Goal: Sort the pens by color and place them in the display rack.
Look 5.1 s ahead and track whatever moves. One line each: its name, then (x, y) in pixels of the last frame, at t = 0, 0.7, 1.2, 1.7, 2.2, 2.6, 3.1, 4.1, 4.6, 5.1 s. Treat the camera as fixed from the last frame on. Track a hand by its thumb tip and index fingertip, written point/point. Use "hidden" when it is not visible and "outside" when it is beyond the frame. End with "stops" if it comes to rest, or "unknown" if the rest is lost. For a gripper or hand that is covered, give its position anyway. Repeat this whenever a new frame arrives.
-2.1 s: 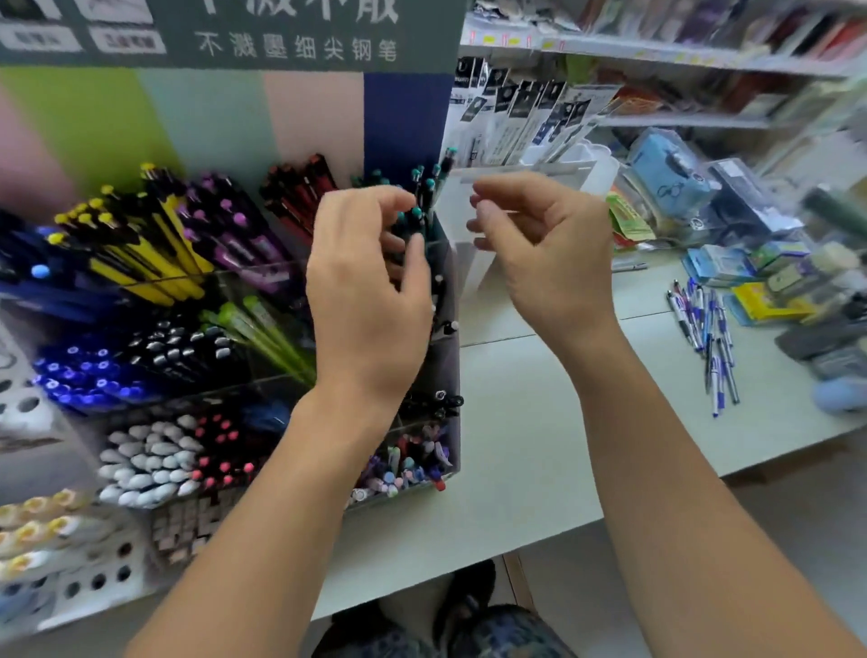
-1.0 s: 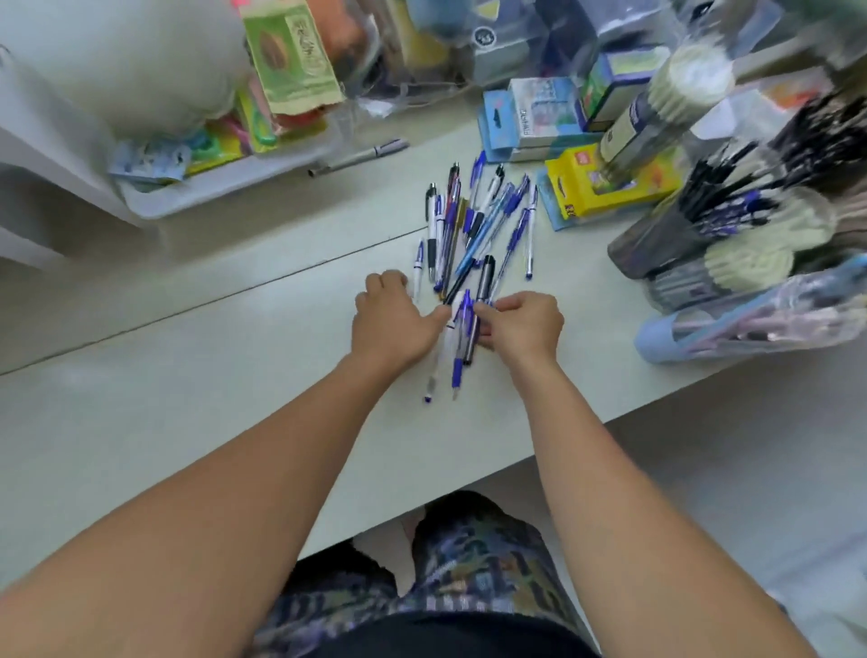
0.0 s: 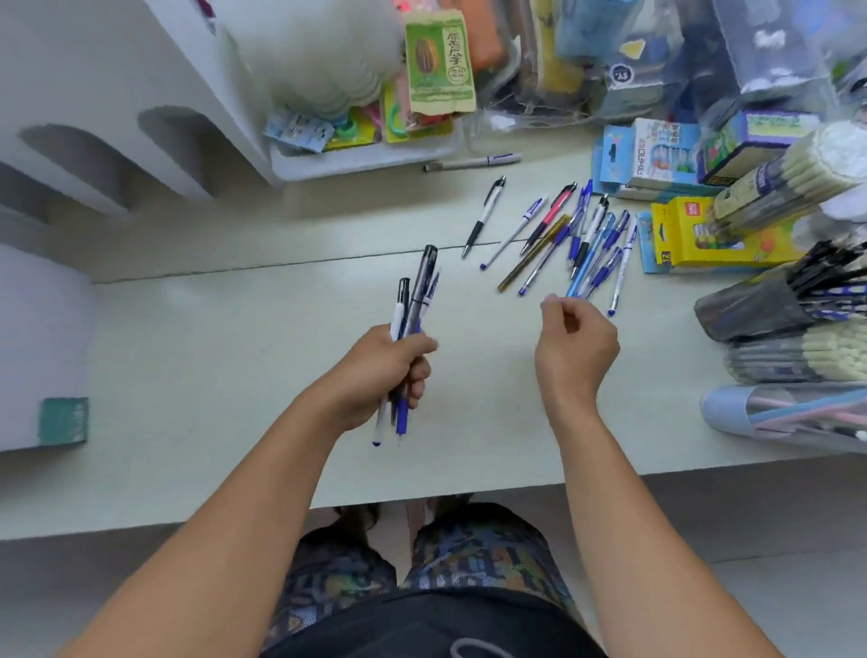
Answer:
grey pen with black cap: (417, 298) outside outside hidden hidden hidden hidden hidden hidden hidden
slim black pen: (401, 305) hidden hidden outside outside outside outside hidden hidden hidden
pair of white pens with blue clips: (390, 369) outside outside outside outside outside outside outside outside outside
blue retractable pen: (405, 387) outside outside outside outside outside outside outside outside outside
left hand: (434, 345)/(417, 353) outside outside outside outside outside outside outside outside outside
right hand: (551, 298)/(538, 310) outside outside outside outside outside outside outside outside outside

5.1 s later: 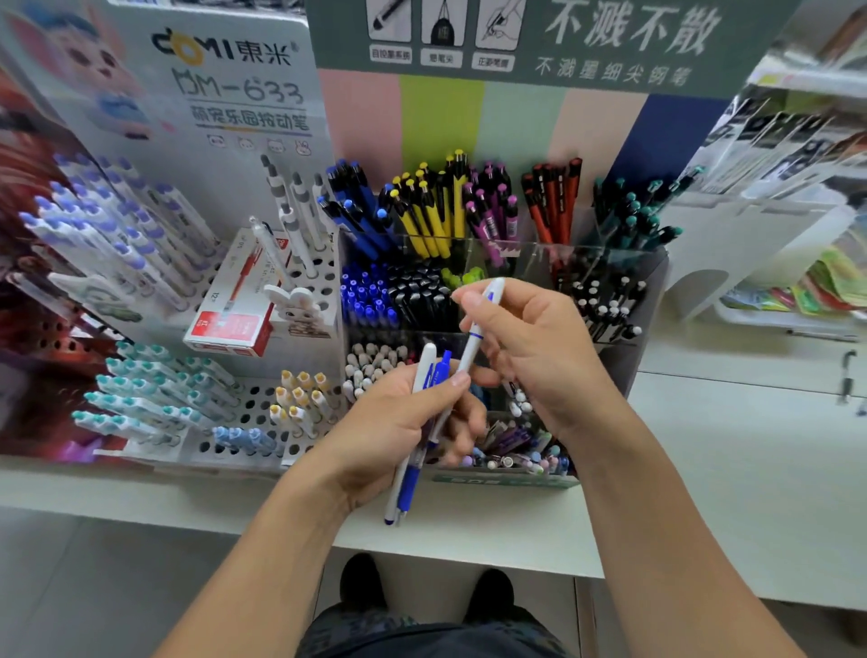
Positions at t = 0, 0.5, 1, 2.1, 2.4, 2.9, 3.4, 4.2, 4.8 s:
pair of white pens with blue clips: (444, 387) (437, 423) (531, 344) (520, 383) (517, 392) stops
blue retractable pen: (424, 434) (413, 391) (424, 397) (449, 325) (441, 251) (385, 267) (371, 286) hidden hidden
left hand: (471, 374)/(496, 383) (423, 423)/(430, 392) (462, 360)/(440, 367) (442, 351)/(443, 330) (386, 328)/(371, 272) (414, 334)/(414, 309) (354, 310)/(349, 278) (783, 492)/(784, 465) outside
right hand: (468, 295)/(456, 304) (415, 383)/(416, 383) (528, 321)/(521, 329) (432, 323)/(429, 336) (475, 235)/(459, 224) (385, 258)/(382, 262) (376, 263)/(379, 265) outside/(859, 484) outside

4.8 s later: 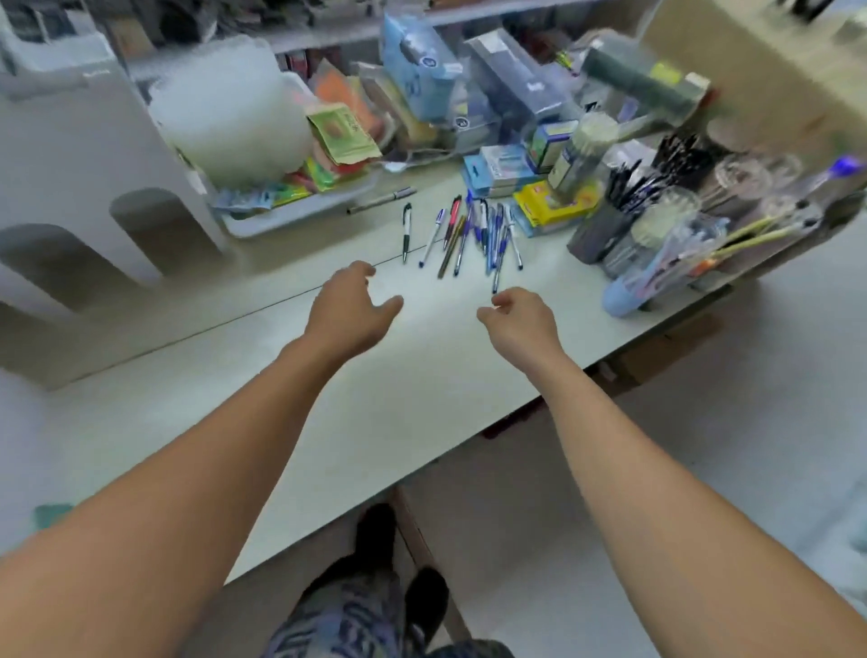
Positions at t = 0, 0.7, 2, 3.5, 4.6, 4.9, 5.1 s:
clear pen with blue cap: hidden hidden (352, 297) outside hidden hidden hidden
blue retractable pen: hidden hidden (364, 336) outside outside outside hidden
gold pen: (451, 247) (451, 247) (370, 328) outside outside outside hidden
pair of white pens with blue clips: hidden hidden (369, 288) outside outside outside hidden
left hand: (400, 296)/(371, 270) (416, 229)/(394, 218) (383, 313)/(372, 312) outside outside unknown
right hand: (481, 307)/(492, 300) (447, 240)/(467, 216) (435, 261)/(429, 251) outside outside outside unknown

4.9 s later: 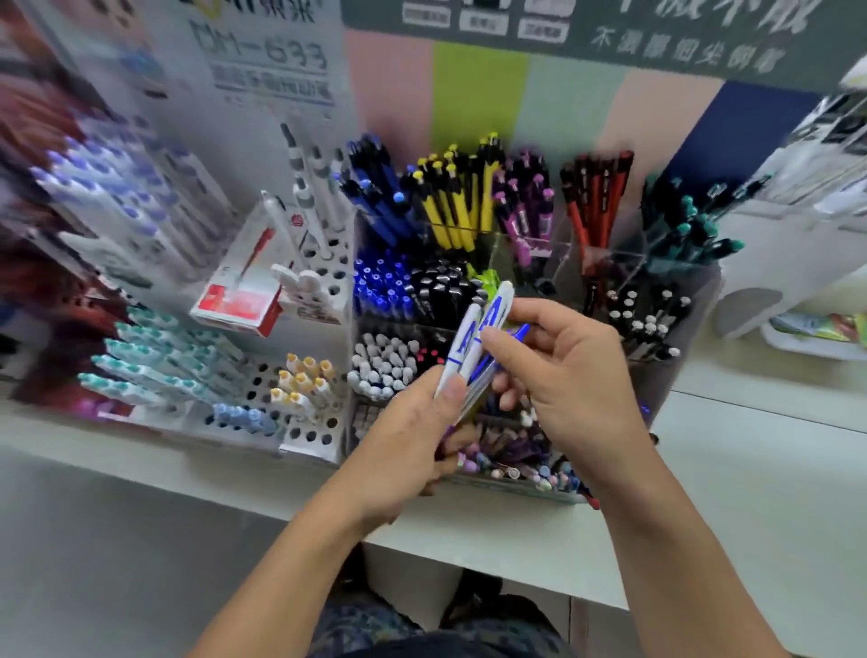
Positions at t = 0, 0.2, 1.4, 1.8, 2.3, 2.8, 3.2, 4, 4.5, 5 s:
blue retractable pen: (485, 373) (443, 336) (387, 267) (404, 278) (396, 291) hidden hidden hidden hidden hidden
gold pen: (440, 421) (365, 408) (344, 326) (344, 324) (337, 378) (526, 336) (591, 355) (505, 386) hidden hidden
pair of white pens with blue clips: (470, 346) (356, 309) (316, 289) (313, 290) (318, 283) (448, 315) (441, 324) (417, 341) (436, 355) (480, 396)
white retractable pen with black grip: hidden hidden hidden hidden hidden (458, 330) (452, 340) (419, 376) (430, 391) (477, 424)
left hand: (467, 380)/(493, 390) (386, 342)/(392, 361) (351, 320)/(358, 305) (349, 318)/(361, 307) (343, 318)/(369, 315) (452, 355)/(470, 359) (444, 353)/(470, 372) (407, 355)/(450, 378) (430, 372)/(461, 389) (469, 415)/(488, 429)
right hand: (481, 336)/(478, 316) (474, 277)/(478, 260) (392, 242)/(382, 224) (407, 265)/(401, 259) (405, 271)/(400, 277) (585, 304)/(569, 296) (602, 341)/(611, 321) (497, 393)/(501, 371) (495, 390)/(494, 383) (503, 378)/(502, 359)

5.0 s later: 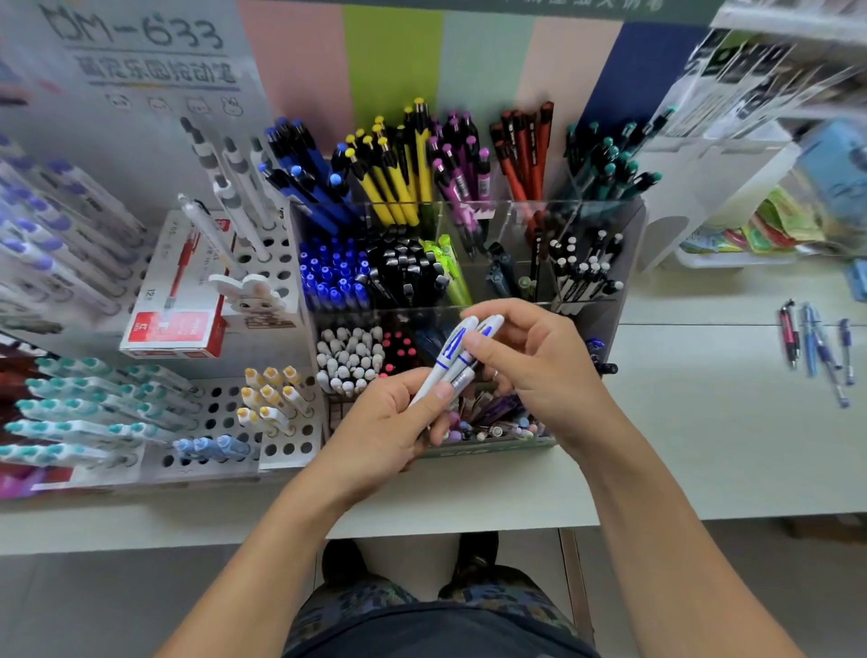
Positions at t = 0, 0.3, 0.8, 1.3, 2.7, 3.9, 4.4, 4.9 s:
pair of white pens with blue clips: (451, 364) (451, 360) (546, 302) (516, 352) (522, 367) stops
white retractable pen with black grip: (454, 391) (450, 396) (386, 369) (444, 382) (605, 255) hidden hidden hidden
pair of clear pens with blue caps: (837, 360) (837, 360) (837, 360) (837, 360) (837, 360) (837, 360) (837, 360) (836, 331)
red retractable pen: (787, 335) (787, 335) (787, 335) (787, 335) (787, 335) (787, 335) (787, 335) (801, 323)
white retractable pen with black grip: hidden hidden hidden hidden hidden (782, 322) (782, 322) (802, 320)
left hand: (444, 384)/(465, 393) (447, 395)/(459, 402) (404, 379)/(390, 404) (442, 372)/(480, 376) (520, 319)/(528, 310) (857, 399)/(809, 382) (852, 354)/(780, 325) (814, 347)/(798, 330)
right hand: (469, 341)/(465, 323) (472, 340)/(469, 323) (563, 281)/(556, 268) (505, 345)/(504, 354) (592, 255)/(610, 219) outside outside outside

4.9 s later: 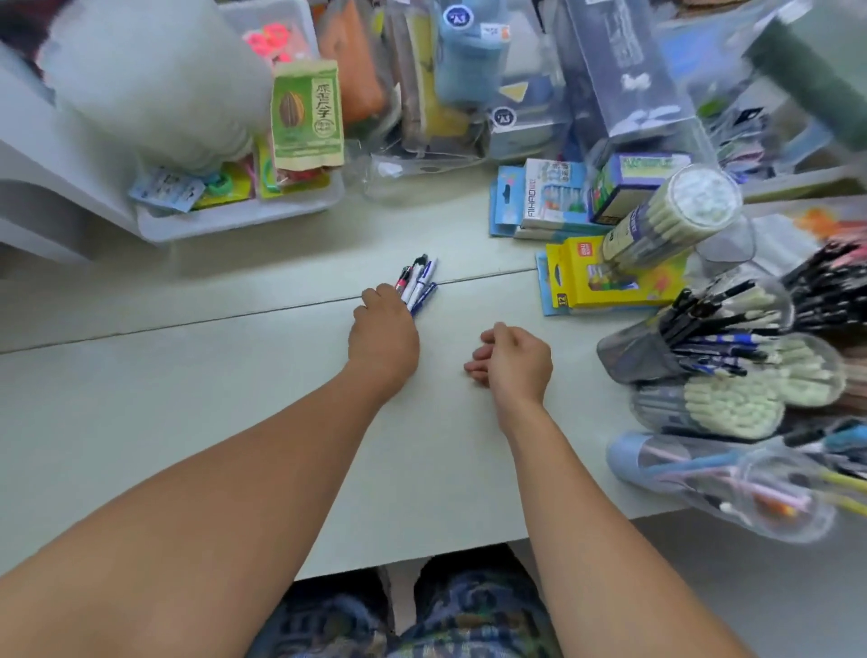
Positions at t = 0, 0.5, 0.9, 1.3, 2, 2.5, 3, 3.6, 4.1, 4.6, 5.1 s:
white pen with blue clip: (421, 282) (223, 341) outside outside outside outside hidden hidden hidden hidden hidden
pair of clear pens with blue caps: (421, 298) (270, 402) outside outside outside outside outside outside outside outside outside
red retractable pen: (402, 285) hidden hidden hidden hidden hidden hidden hidden outside outside outside
white retractable pen with black grip: (412, 278) (231, 381) (1, 511) outside outside outside outside outside outside outside outside
left hand: (389, 327)/(380, 301) (282, 359)/(273, 347) outside outside outside outside outside outside outside outside outside
right hand: (499, 334)/(481, 345) (357, 360)/(324, 367) outside outside outside outside outside outside outside outside outside

